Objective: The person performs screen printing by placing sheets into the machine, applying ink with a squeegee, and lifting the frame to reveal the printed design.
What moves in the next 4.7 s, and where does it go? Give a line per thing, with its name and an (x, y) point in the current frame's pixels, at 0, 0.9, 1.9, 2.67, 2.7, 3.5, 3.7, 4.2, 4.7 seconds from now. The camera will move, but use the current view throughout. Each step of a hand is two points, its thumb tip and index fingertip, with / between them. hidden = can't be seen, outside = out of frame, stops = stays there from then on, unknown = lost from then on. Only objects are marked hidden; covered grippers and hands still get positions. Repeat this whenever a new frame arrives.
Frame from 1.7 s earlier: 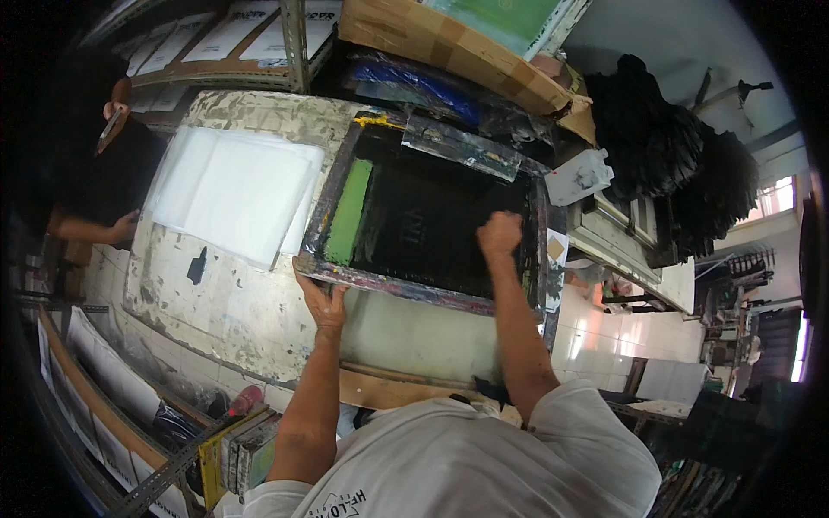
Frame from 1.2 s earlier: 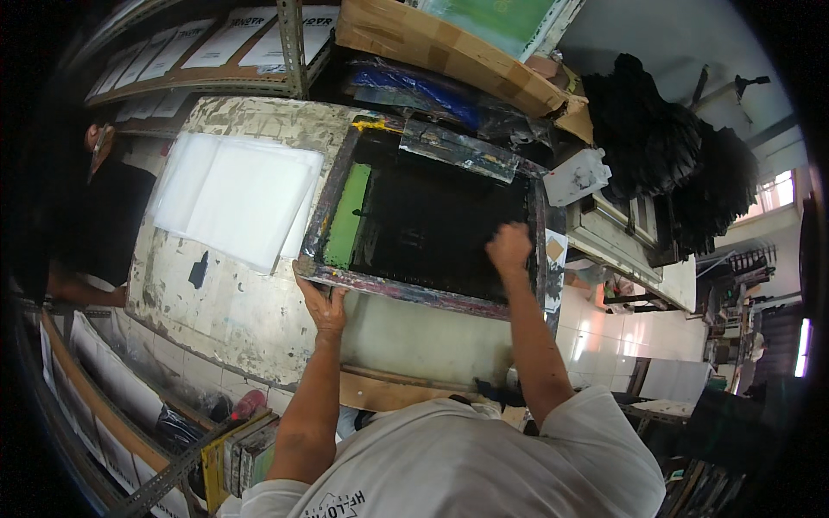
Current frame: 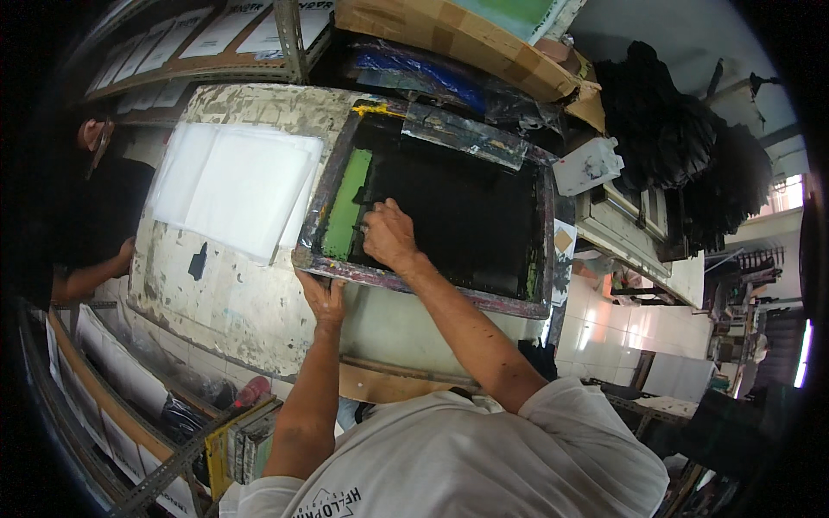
paint-stained screen printing frame: (437, 214) (424, 204) (430, 205) (416, 204) (416, 205) (424, 208) stops
small ink-soaked wiping pad: (367, 223) (407, 158) (399, 165) (396, 236) (398, 256) (514, 268) (394, 253) (503, 278) (518, 281)
left hand: (343, 273)/(298, 253) (348, 274)/(305, 253) (353, 274)/(314, 248) (351, 274)/(302, 252) stops
right hand: (368, 232)/(371, 228) (404, 163)/(402, 157) (401, 161)/(400, 157) (409, 233)/(402, 230) (408, 254)/(400, 253) (510, 275)/(509, 267) (398, 259)/(396, 251) (500, 288)/(500, 276) (519, 288)/(515, 280)

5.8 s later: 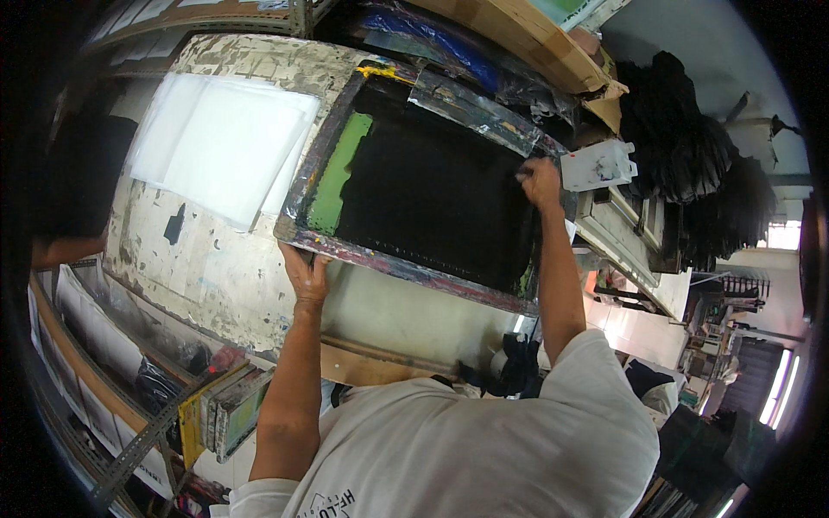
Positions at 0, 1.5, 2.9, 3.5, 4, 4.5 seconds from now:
wide ink-stained squeegee: (474, 113) (474, 113) (471, 110) (423, 228) (466, 107) (466, 245)
small ink-soaked wiping pad: (523, 172) (571, 234) hidden hidden hidden hidden
right hand: (519, 178)/(523, 172) (563, 232)/(574, 225) (457, 117)/(465, 76) (406, 243)/(401, 185) (447, 116)/(453, 74) (452, 268)/(451, 209)

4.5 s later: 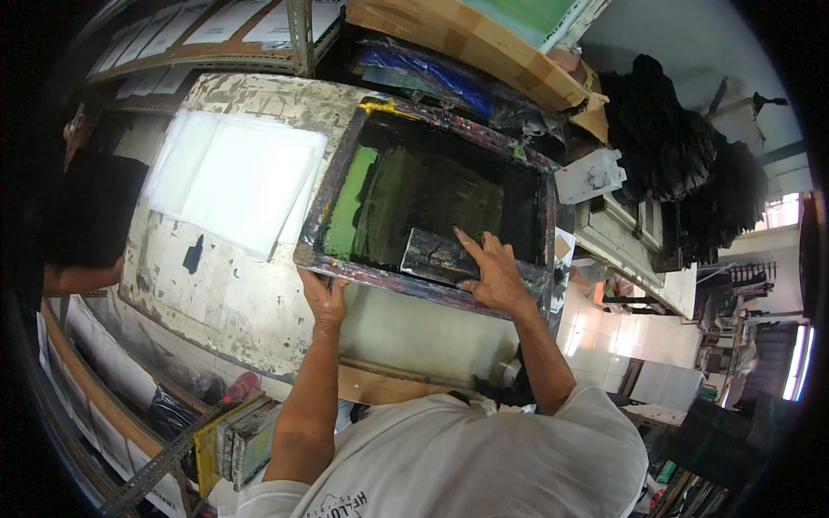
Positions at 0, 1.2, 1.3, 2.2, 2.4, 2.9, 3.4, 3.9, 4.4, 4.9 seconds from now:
paint-stained screen printing frame: (434, 207) (433, 205) (434, 206) (446, 214) (447, 214) (443, 214) (442, 214) (453, 210) (458, 203) (453, 200)
wide ink-stained squeegee: (474, 265) (470, 185) (475, 157) (482, 138) stops
small ink-soaked wiping pad: hidden hidden hidden (556, 272) (548, 274) (503, 274) (512, 284) (509, 349) hidden hidden
left hand: (343, 273)/(302, 251) (342, 276)/(304, 255) (343, 277)/(303, 257) (330, 271)/(288, 248) (330, 274)/(293, 247) (329, 271)/(291, 248) (325, 273)/(289, 253) (321, 256)/(272, 232) (313, 242)/(258, 216) (305, 242)/(255, 216)
right hand: (462, 288)/(458, 232) (456, 198)/(452, 155) (461, 168)/(457, 128) (561, 271)/(572, 256) (549, 280)/(554, 270) (500, 278)/(498, 269) (507, 290)/(508, 278) (503, 354)/(503, 344) (517, 244)/(517, 243) (512, 240)/(508, 236)

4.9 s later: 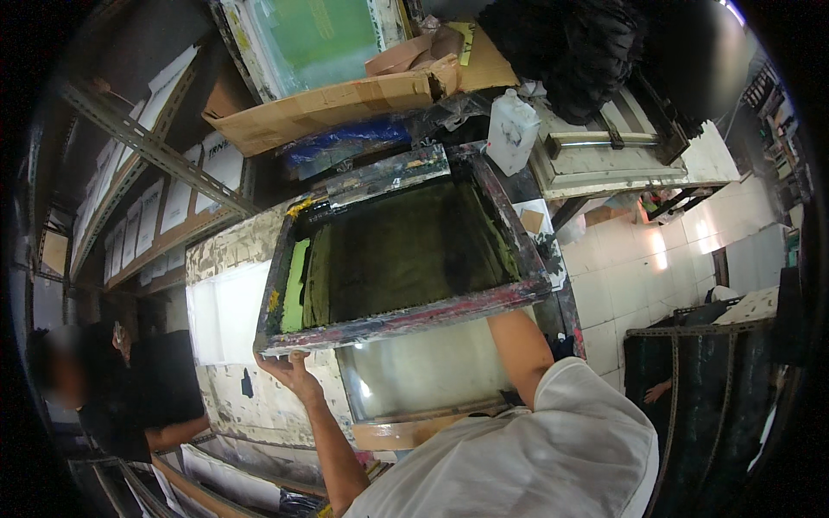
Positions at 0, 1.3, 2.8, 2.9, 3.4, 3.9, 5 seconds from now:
paint-stained screen printing frame: (396, 246) (367, 223) (389, 256) (387, 254) (383, 251) stops
ragged black cloth: (562, 347) (552, 364) hidden hidden hidden (414, 360) hidden
left hand: (291, 348)/(255, 345) (259, 294)/(223, 296) (315, 352)/(268, 334) (316, 352)/(269, 334) (319, 354)/(271, 337) (318, 359)/(270, 341) (325, 358)/(277, 343)
right hand: (475, 244)/(473, 241) (565, 364)/(579, 343) (487, 256)/(473, 243) (484, 257)/(471, 246) (434, 293)/(425, 287) (400, 291)/(397, 286) (406, 279)/(405, 275)

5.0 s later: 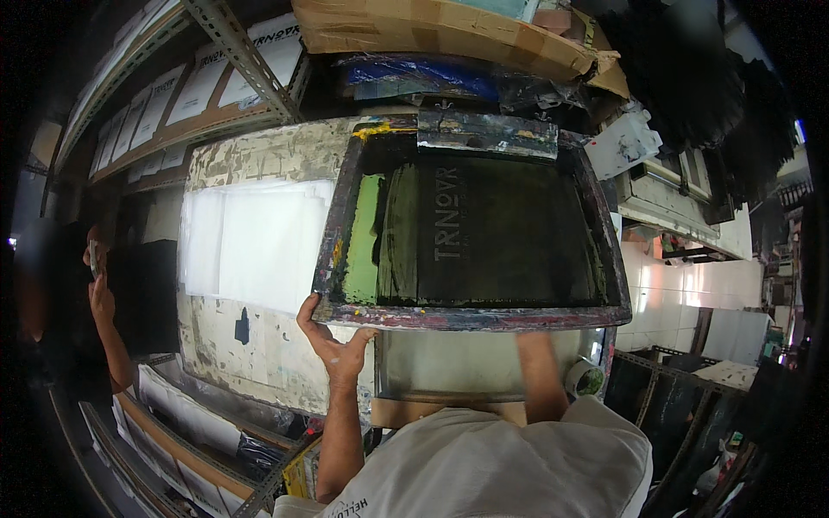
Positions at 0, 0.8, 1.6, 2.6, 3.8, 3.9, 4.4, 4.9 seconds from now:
paint-stained screen printing frame: (477, 223) (492, 228) (479, 235) (503, 128) (561, 36) (558, 33) (516, 62) (527, 113)
ragged black cloth: hidden (633, 322) (568, 394) stops
white paper sheet with black lettering: hidden hidden hidden (333, 396) (364, 339) (363, 337) (326, 377) (287, 437)
left hand: (380, 327)/(313, 295) (371, 308)/(303, 275) (367, 266)/(287, 232) (360, 413)/(344, 412) (353, 311)/(341, 314) (354, 309)/(343, 312) (332, 379)/(330, 380) (351, 401)/(312, 384)
right hand: (474, 249)/(470, 243) (641, 308)/(635, 293) (602, 365)/(650, 346) (604, 193)/(654, 149) (682, 102)/(743, 85) (684, 103)/(744, 87) (645, 144)/(701, 112) (623, 163)/(670, 122)

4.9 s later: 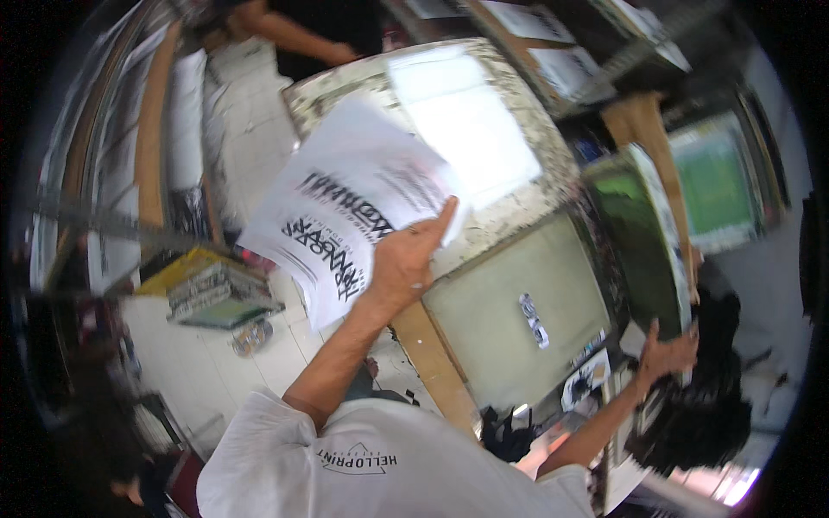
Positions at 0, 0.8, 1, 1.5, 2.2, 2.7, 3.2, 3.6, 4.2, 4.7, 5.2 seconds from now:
paint-stained screen printing frame: (641, 246) (636, 238) (634, 235) (604, 256) (551, 266) (546, 264) (544, 262) (547, 262) stops
wide ink-stained squeegee: (614, 236) (614, 236) (614, 236) (614, 236) (605, 242) (568, 277) (549, 286) (593, 238) (581, 236) (548, 228) (580, 279)
white paper sheet with black lettering: (352, 210) (550, 297) (545, 297) (548, 291) hidden hidden hidden hidden hidden hidden hidden
left hand: (420, 251)/(447, 204) (536, 381)/(565, 361) (516, 339)/(537, 311) (519, 272)/(511, 213) (456, 263)/(443, 207) stops
right hand: (657, 316)/(697, 318) (632, 298)/(683, 292) (631, 295)/(682, 289) (591, 326)/(625, 323) (589, 246)/(615, 227) (549, 287)/(579, 253) (533, 294)/(555, 266) (578, 245)/(597, 222) (580, 225)/(593, 221) (557, 215)/(565, 218) (591, 268)/(595, 272)

